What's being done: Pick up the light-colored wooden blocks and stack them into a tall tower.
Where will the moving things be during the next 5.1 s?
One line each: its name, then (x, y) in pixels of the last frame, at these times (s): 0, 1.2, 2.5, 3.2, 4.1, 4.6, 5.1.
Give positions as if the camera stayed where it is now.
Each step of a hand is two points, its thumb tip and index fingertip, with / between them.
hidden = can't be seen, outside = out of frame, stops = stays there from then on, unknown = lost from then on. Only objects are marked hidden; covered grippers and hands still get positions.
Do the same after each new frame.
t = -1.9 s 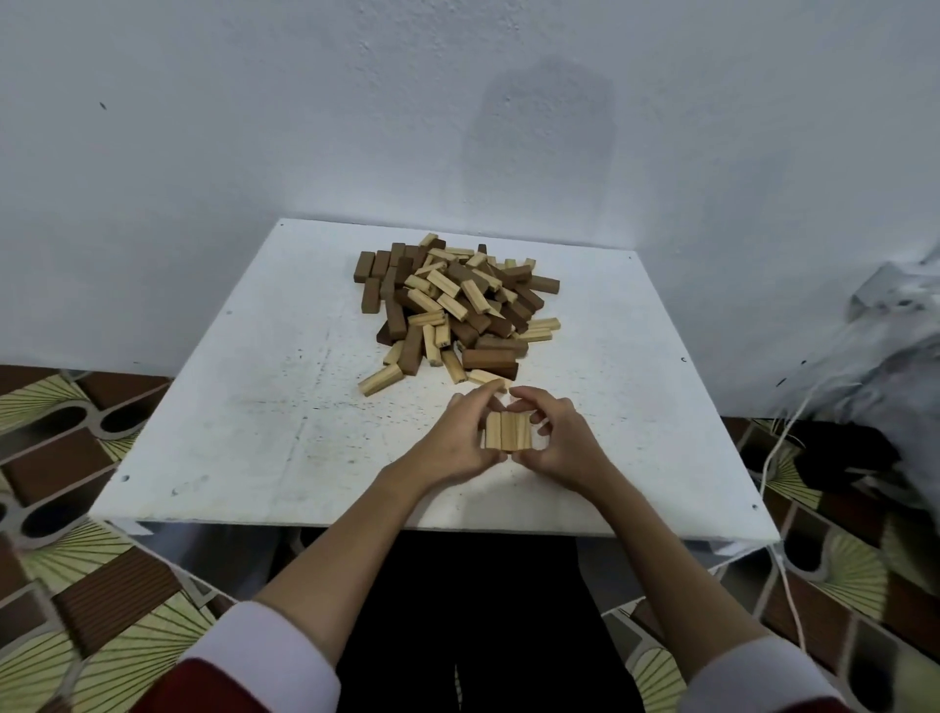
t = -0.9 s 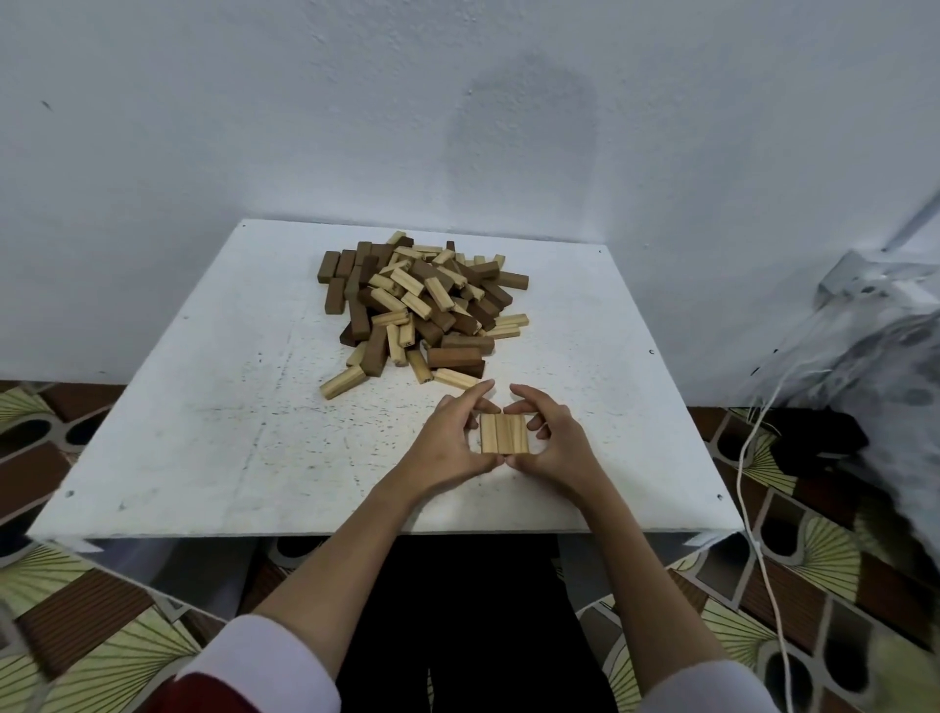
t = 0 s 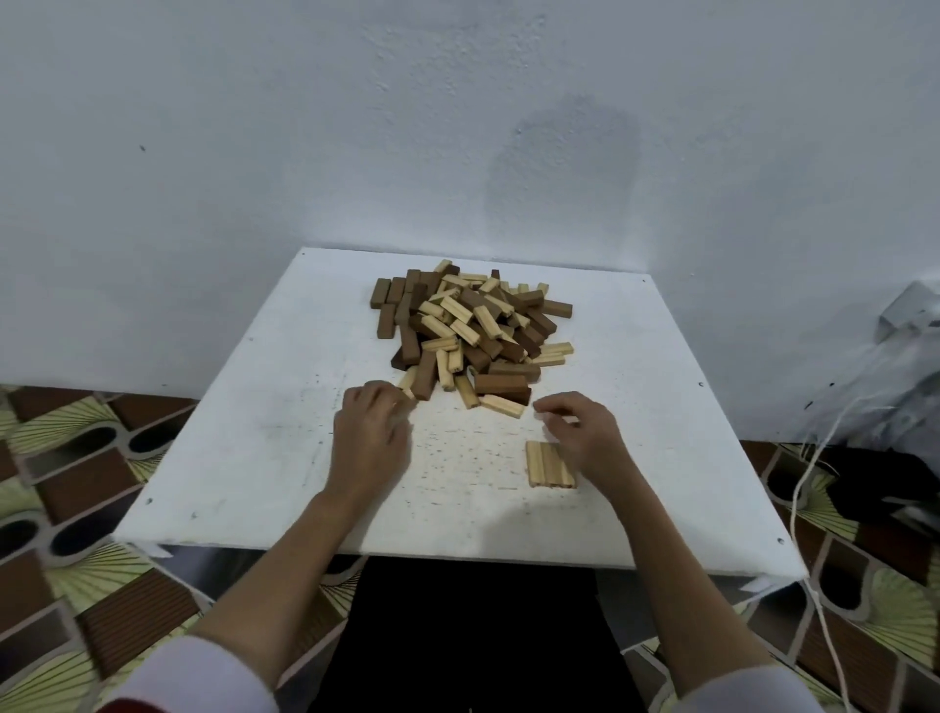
row of three light wooden blocks: hidden (433, 430) (444, 432) (439, 433) (440, 433) (438, 434) (533, 433)
left hand: (397, 427)/(406, 403) (416, 444)/(434, 424) (448, 451)/(438, 385) (446, 449)/(437, 384) (443, 452)/(436, 386) (444, 452)/(438, 385) (547, 455)/(531, 377)
right hand: (547, 410)/(533, 403) (473, 454)/(438, 432) (484, 445)/(471, 406) (481, 446)/(473, 407) (482, 446)/(472, 409) (480, 443)/(474, 406) (544, 455)/(551, 397)

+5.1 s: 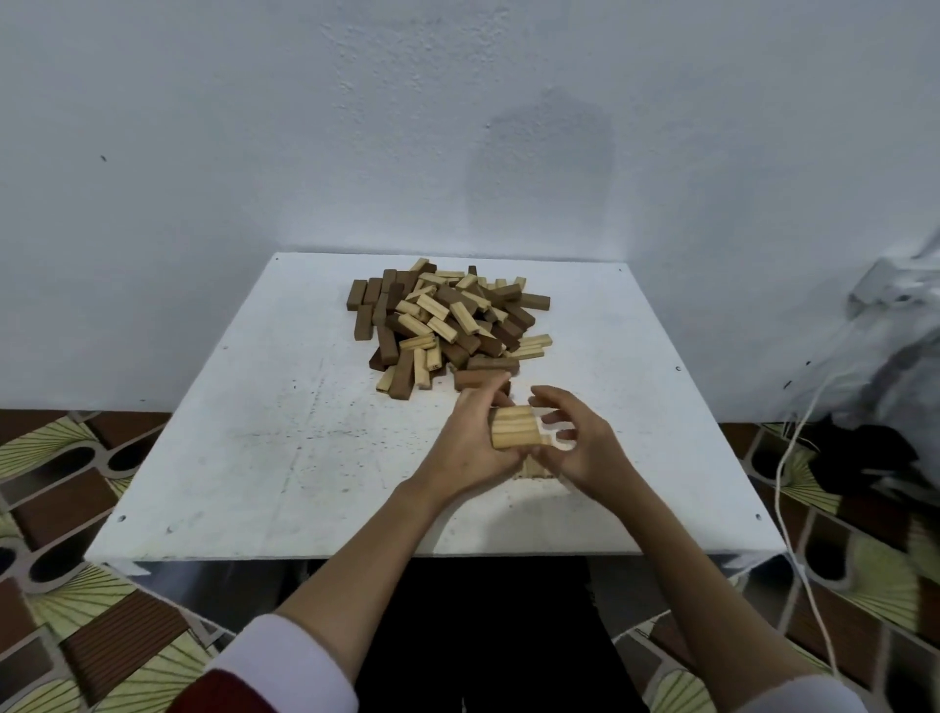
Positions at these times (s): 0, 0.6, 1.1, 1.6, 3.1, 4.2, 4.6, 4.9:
row of three light wooden blocks: (515, 426) (541, 448) (541, 449) stops
left hand: (530, 447)/(511, 370) (549, 477)/(528, 390) (535, 477)/(518, 392) (531, 476)/(519, 396) (535, 471)/(496, 412) (527, 468)/(498, 411) stops
right hand: (527, 448)/(532, 389) (554, 471)/(554, 404) (554, 474)/(557, 404) (558, 477)/(553, 408) (546, 481)/(561, 417) (551, 477)/(558, 420) stops

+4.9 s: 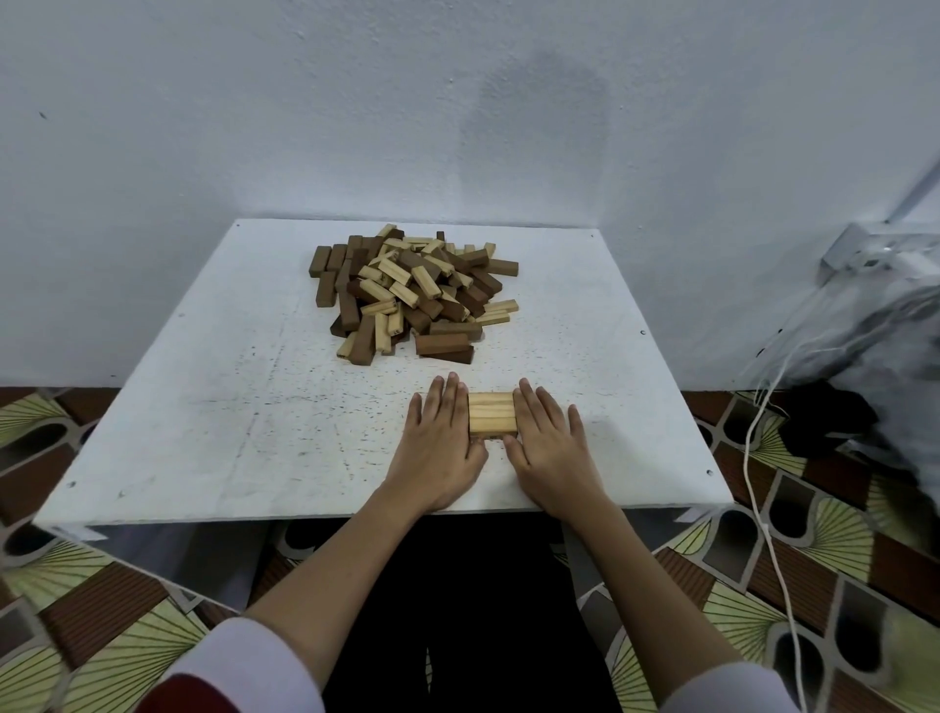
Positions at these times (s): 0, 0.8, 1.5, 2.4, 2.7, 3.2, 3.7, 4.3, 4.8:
row of three light wooden blocks: hidden hidden hidden hidden hidden (376, 379) (387, 390) (388, 400) (386, 410)
dark brown wooden block: (442, 343) (442, 343) (442, 343) (445, 350) (434, 353) (431, 376) stops
left hand: (480, 430)/(459, 376) (479, 430)/(459, 375) (481, 431)/(457, 374) (337, 372)/(354, 344) (338, 369)/(346, 370) (347, 386)/(351, 391) (377, 399)/(382, 397) (389, 433)/(376, 342) (395, 433)/(375, 345)
right hand: (511, 431)/(517, 383) (514, 436)/(517, 384) (505, 429)/(517, 384) (394, 353)/(386, 314) (399, 350)/(385, 322) (388, 396)/(390, 389) (411, 406)/(404, 394) (394, 430)/(410, 356) (393, 431)/(409, 363)

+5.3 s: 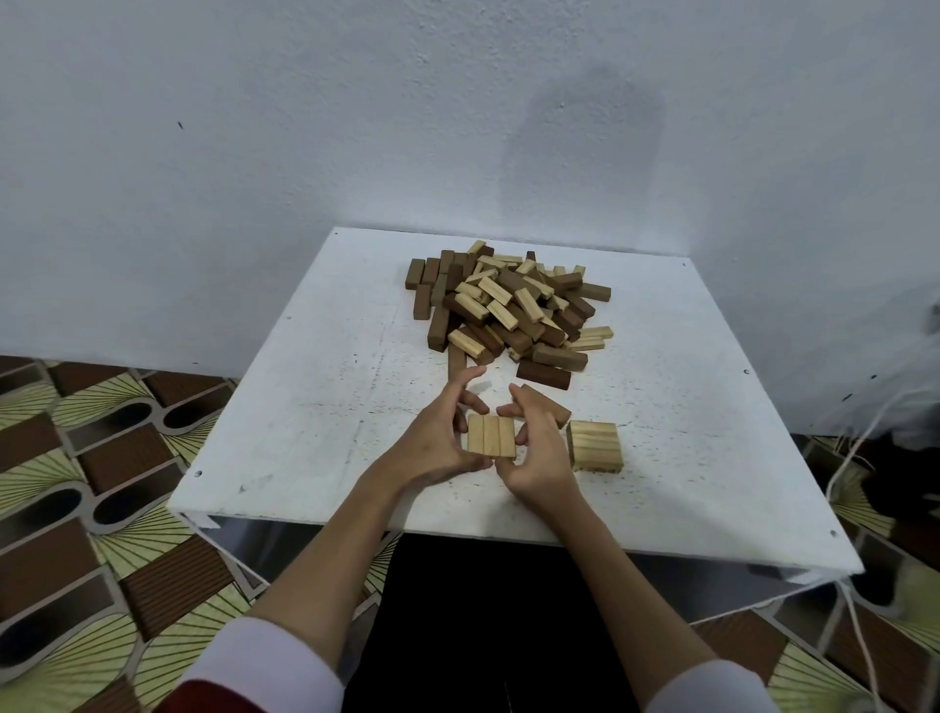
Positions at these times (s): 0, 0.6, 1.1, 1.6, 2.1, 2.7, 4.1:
row of three light wooden blocks: (491, 435) (490, 437) (492, 437) (579, 426) (604, 446) stops
left hand: (497, 460)/(488, 366) (494, 463)/(490, 371) (496, 463)/(485, 369) (580, 457)/(574, 359) (606, 472)/(601, 384) (611, 469)/(587, 379) (595, 462)/(559, 401)
right hand: (495, 455)/(510, 384) (495, 457)/(506, 390) (494, 458)/(501, 391) (577, 454)/(581, 380) (600, 465)/(604, 393) (597, 465)/(613, 387) (602, 474)/(621, 406)

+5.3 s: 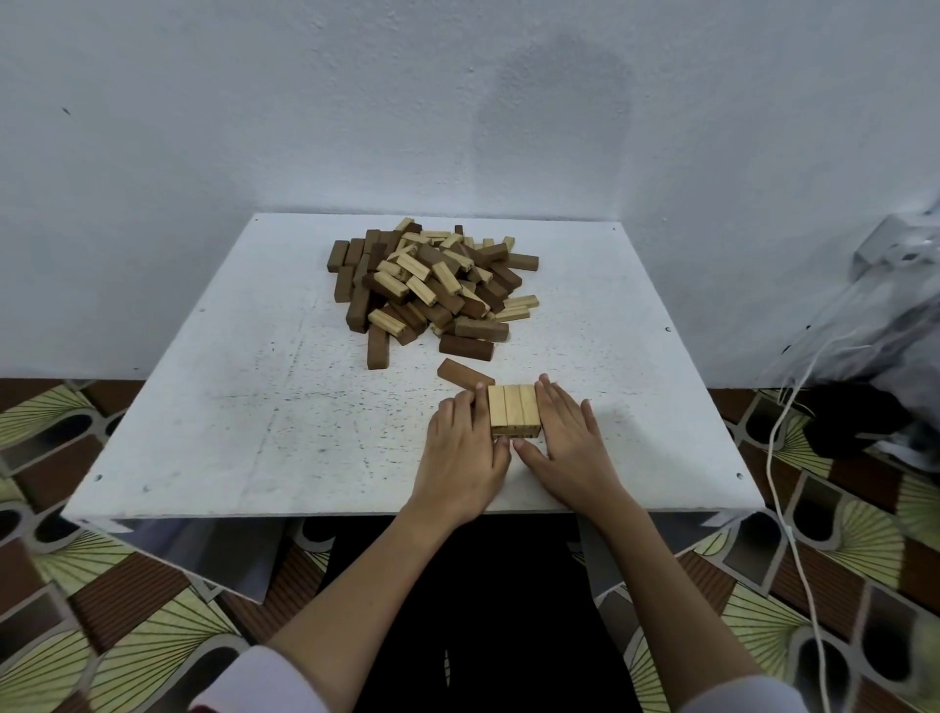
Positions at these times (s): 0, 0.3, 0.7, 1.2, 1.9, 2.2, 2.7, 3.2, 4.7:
row of three light wooden blocks: hidden hidden hidden hidden hidden (413, 325) (402, 400) stops
left hand: (505, 432)/(475, 384) (505, 429)/(476, 380) (501, 427)/(477, 379) (385, 347)/(386, 336) (385, 325)/(388, 322) (392, 351)/(391, 331) (374, 383)/(369, 370) (472, 420)/(481, 377) (490, 433)/(479, 378)
right hand: (515, 435)/(538, 374) (520, 437)/(536, 374) (519, 432)/(538, 371) (481, 326)/(471, 311) (439, 281)/(444, 274) (410, 325)/(421, 319) (417, 380)/(420, 367) (538, 400)/(548, 364) (520, 433)/(538, 379)

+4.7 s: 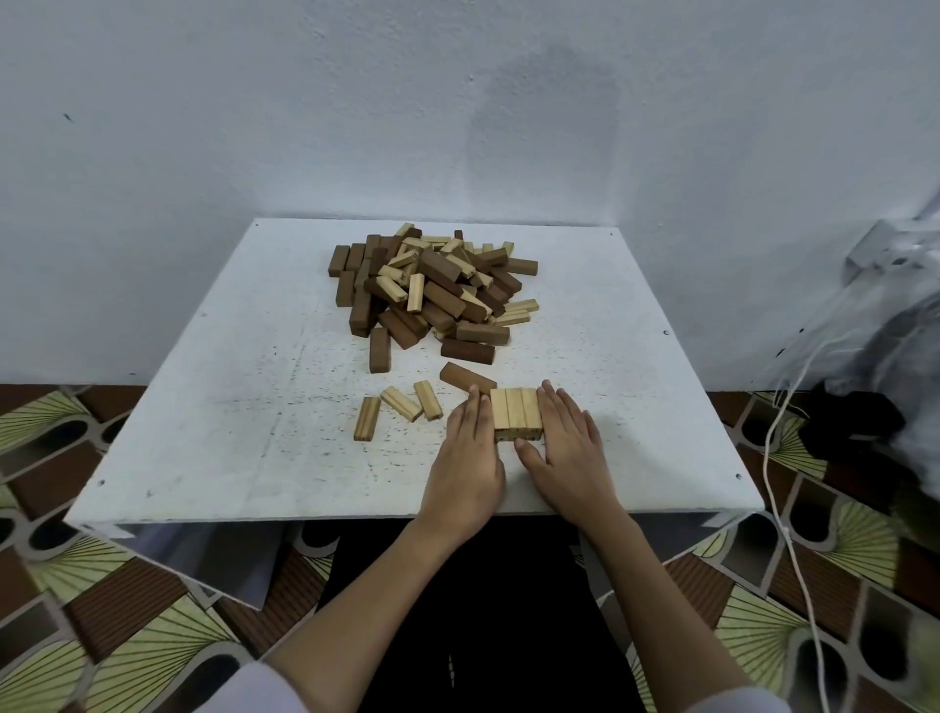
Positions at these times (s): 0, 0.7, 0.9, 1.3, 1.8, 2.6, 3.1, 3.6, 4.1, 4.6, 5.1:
left hand: (493, 436)/(482, 381) (353, 423)/(369, 397) (364, 420)/(371, 379) (379, 425)/(381, 371) (396, 433)/(385, 370) (401, 432)/(386, 365) (408, 431)/(385, 364) stops
right hand: (522, 436)/(539, 382) (429, 422)/(406, 398) (430, 427)/(410, 392) (433, 439)/(409, 379) (443, 441)/(407, 377) (442, 432)/(427, 378) (443, 433)/(425, 380) (448, 430)/(433, 377) (429, 422)/(424, 384) (445, 431)/(429, 380) (447, 430)/(431, 377)

